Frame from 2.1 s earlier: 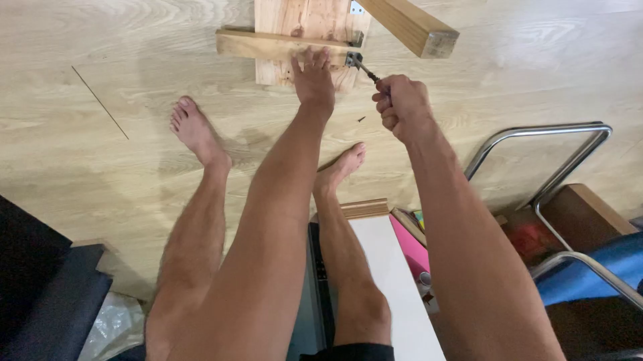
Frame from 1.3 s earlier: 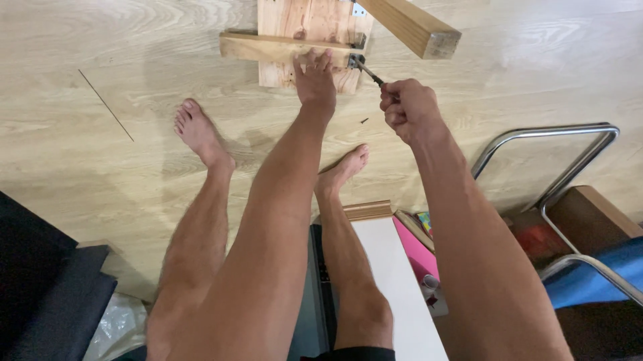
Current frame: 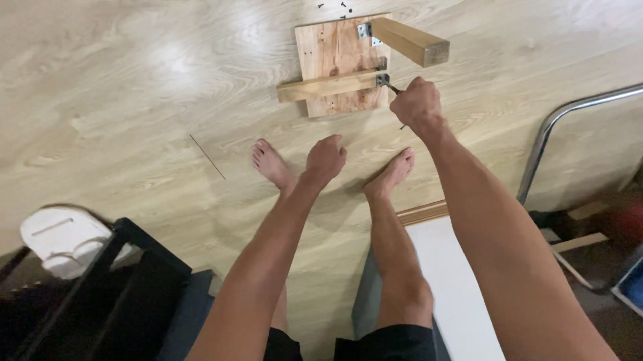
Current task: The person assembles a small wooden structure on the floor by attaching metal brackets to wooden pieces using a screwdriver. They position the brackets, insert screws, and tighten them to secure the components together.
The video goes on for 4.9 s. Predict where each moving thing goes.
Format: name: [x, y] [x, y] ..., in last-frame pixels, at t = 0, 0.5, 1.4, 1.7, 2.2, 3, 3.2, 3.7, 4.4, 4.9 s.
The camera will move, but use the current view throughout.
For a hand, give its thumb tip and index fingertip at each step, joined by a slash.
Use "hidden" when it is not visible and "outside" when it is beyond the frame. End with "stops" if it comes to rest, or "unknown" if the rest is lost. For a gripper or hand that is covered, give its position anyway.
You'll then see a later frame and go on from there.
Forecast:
screwdriver with clear red handle: [393, 88] [393, 105] [398, 128] [389, 126] [388, 129] [390, 138] [388, 132] [394, 129] [386, 131] [385, 134]
left hand: [343, 150]/[338, 137] [357, 142]/[351, 134] [381, 112]/[382, 116] [383, 119]/[380, 122] [381, 122]/[381, 124] [385, 118]/[392, 124] [387, 117]/[398, 122] [397, 113]/[404, 118] [383, 118]/[387, 123] [383, 118]/[385, 126]
right hand: [400, 96]/[411, 96] [393, 125]/[397, 120] [402, 122]/[394, 127] [389, 134]/[386, 136] [405, 130]/[392, 146] [400, 141]/[404, 135] [396, 145]/[403, 129] [400, 136]/[414, 128] [395, 149]/[405, 131] [398, 140]/[405, 130]

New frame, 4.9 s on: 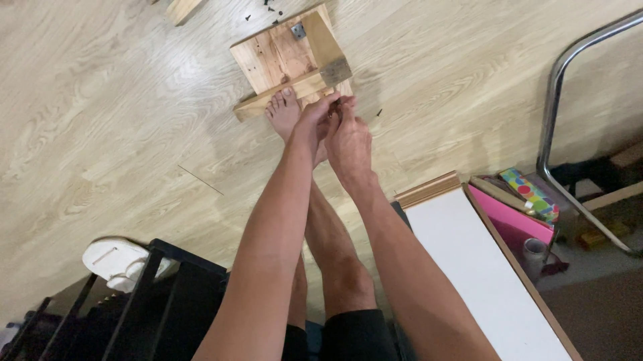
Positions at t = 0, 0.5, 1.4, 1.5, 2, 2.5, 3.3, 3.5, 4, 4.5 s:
screwdriver with clear red handle: [335, 107] [337, 112] [311, 127] [309, 127] [306, 127] [302, 126] [304, 122] stops
metal angle bracket: [338, 67] [338, 67] [338, 67] [338, 67] [338, 67] [338, 67] [338, 58] [341, 56] [343, 61] [391, 62]
small black screw: hidden hidden hidden hidden [330, 89] [363, 103] hidden hidden hidden [364, 93]
left hand: [339, 89]/[344, 97] [337, 91]/[346, 98] [313, 100]/[318, 107] [313, 96]/[319, 104] [311, 95]/[316, 104] [307, 95]/[311, 102] [308, 96]/[309, 106] [306, 98]/[309, 106] [311, 96]/[315, 105] [311, 101]/[315, 110]
right hand: [333, 114]/[342, 100] [332, 114]/[339, 96] [335, 64]/[326, 73] [333, 65]/[325, 73] [332, 91]/[329, 94] [360, 99]/[361, 107] [342, 43]/[347, 48] [344, 43]/[347, 52] [346, 58]/[349, 61] [393, 68]/[397, 68]

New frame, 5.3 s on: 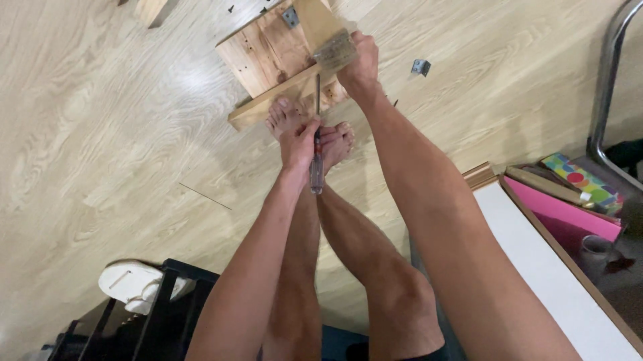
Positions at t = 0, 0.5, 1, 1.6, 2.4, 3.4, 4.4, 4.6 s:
screwdriver with clear red handle: [318, 145] [323, 141] [333, 129] [334, 134] [341, 133] [342, 130] [347, 125] [352, 126]
wooden leg piece: [283, 92] [291, 105] stops
left hand: [317, 117]/[323, 124] [322, 113]/[328, 120] [334, 112]/[339, 123] [334, 118]/[336, 127] [342, 116]/[344, 127] [342, 113]/[345, 125] [345, 106]/[348, 117] [349, 109]/[350, 120]
right hand: [333, 46]/[343, 46] [338, 65]/[348, 56] [335, 145]/[340, 141] [334, 145]/[326, 146] [345, 142]/[343, 144] [343, 142]/[338, 149] [349, 138]/[346, 147] [363, 133]/[358, 132]

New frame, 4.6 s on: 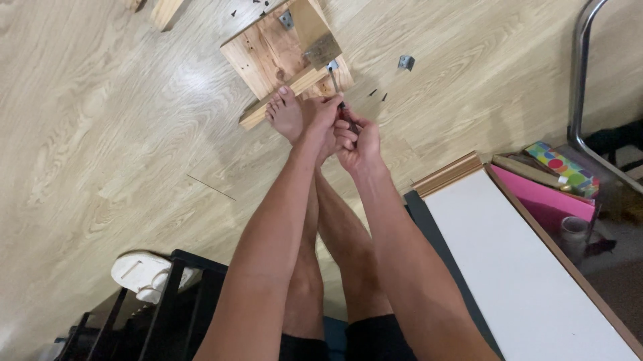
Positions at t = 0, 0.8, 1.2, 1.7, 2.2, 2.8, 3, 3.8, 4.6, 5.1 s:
screwdriver with clear red handle: [343, 109] [340, 103] [343, 111] [336, 97] [337, 102] [336, 99] [341, 112] [341, 113] [345, 117] [362, 118]
small black screw: hidden hidden hidden hidden hidden hidden hidden hidden [318, 81] [341, 83]
left hand: [340, 95]/[342, 106] [341, 90]/[340, 100] [343, 94]/[348, 101] [338, 89]/[339, 96] [341, 92]/[340, 100] [337, 93]/[342, 101] [340, 93]/[345, 99] [338, 97]/[344, 103] [314, 73]/[318, 79] [307, 75]/[308, 82]
right hand: [352, 115]/[347, 113] [336, 110]/[339, 114] [343, 118]/[342, 118] [338, 111]/[340, 104] [340, 124]/[349, 104] [336, 120]/[339, 112] [333, 118]/[345, 112] [339, 125]/[345, 122] [348, 135]/[355, 121] [367, 137]/[369, 125]

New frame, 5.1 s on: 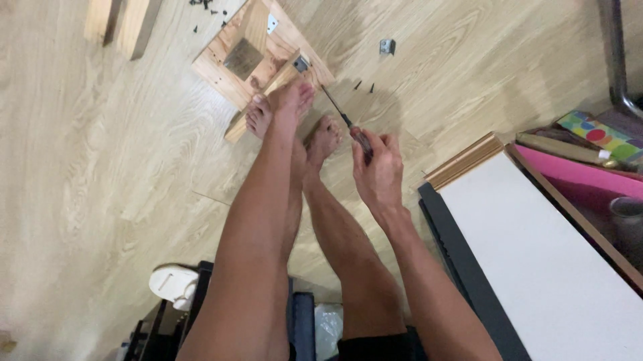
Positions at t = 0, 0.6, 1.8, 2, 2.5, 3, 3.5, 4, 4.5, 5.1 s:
screwdriver with clear red handle: [350, 124] [388, 115] [312, 120] [313, 121] [309, 112] [297, 106] [303, 102] [292, 88] [303, 103] [291, 78]
small black screw: [335, 83] [363, 80] [365, 88] stops
left hand: [303, 76]/[305, 83] [356, 82]/[356, 87] [302, 93]/[310, 94] [301, 89]/[309, 92] [303, 84]/[309, 87] [298, 78]/[300, 90] [274, 85]/[284, 90] [277, 90]/[286, 94] [282, 94]/[288, 97] [268, 92]/[277, 93]
right hand: [357, 144]/[359, 130] [398, 125]/[384, 138] [322, 138]/[320, 139] [321, 137]/[320, 138] [320, 126]/[312, 132] [298, 96]/[296, 101] [307, 94]/[302, 99] [286, 98]/[278, 102] [299, 109]/[308, 100] [290, 84]/[290, 89]

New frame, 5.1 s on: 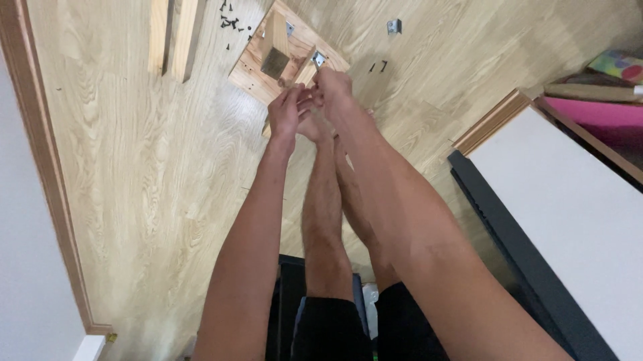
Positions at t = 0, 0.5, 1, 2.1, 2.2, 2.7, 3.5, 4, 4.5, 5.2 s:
screwdriver with clear red handle: [318, 70] [323, 86] [328, 89] [351, 91] [358, 93] [358, 80] [362, 79] [355, 69] [362, 65] [351, 75]
left hand: [298, 89]/[307, 88] [312, 87]/[319, 92] [334, 73]/[336, 83] [348, 74]/[350, 72] [352, 70]/[357, 66] [362, 67]/[369, 66] [373, 61]/[378, 66] [360, 53]/[372, 53] [370, 56]/[376, 57] [357, 58]/[365, 56]
right hand: [318, 76]/[318, 81] [312, 105]/[314, 107] [329, 82]/[329, 84] [352, 80]/[346, 83] [359, 71]/[361, 81] [351, 96]/[364, 94] [350, 97]/[364, 86] [349, 68]/[353, 86] [356, 65]/[358, 73] [343, 91]/[353, 83]

